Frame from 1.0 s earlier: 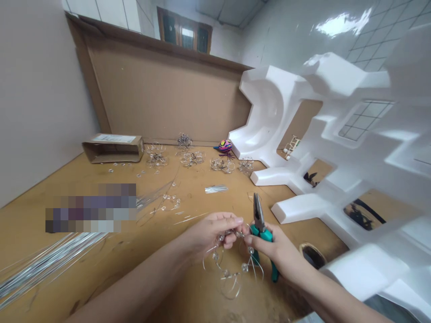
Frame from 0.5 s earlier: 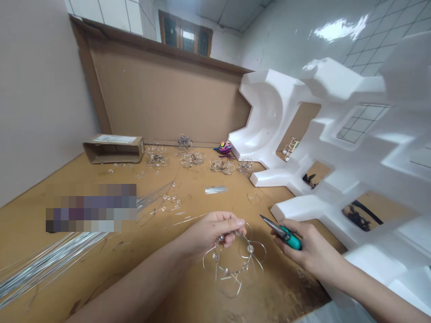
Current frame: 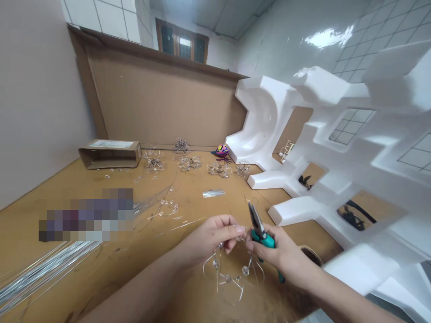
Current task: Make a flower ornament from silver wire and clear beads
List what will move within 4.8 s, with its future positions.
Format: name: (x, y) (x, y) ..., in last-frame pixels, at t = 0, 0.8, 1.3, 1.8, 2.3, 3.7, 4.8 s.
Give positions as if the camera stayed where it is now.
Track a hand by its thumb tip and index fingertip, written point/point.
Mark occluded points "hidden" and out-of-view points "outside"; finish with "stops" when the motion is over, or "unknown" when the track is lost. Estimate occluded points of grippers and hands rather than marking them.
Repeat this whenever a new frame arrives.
green-handled pliers: (261, 236) (263, 235) (262, 237) (261, 239) (261, 238) (279, 246) (283, 255)
silver wire flower with clear beads: (233, 266) (236, 265) (236, 265) (233, 269) (230, 267) (229, 273) (233, 275)
left hand: (244, 226)/(243, 237) (241, 226)/(241, 233) (242, 236)/(239, 244) (240, 234)/(240, 243) (241, 229)/(239, 237) (245, 231)/(238, 236) (245, 236)/(240, 242)
right hand: (247, 245)/(250, 246) (248, 241)/(252, 245) (248, 246)/(251, 246) (246, 254)/(246, 249) (246, 250)/(245, 246) (273, 254)/(275, 256) (293, 262)/(294, 268)

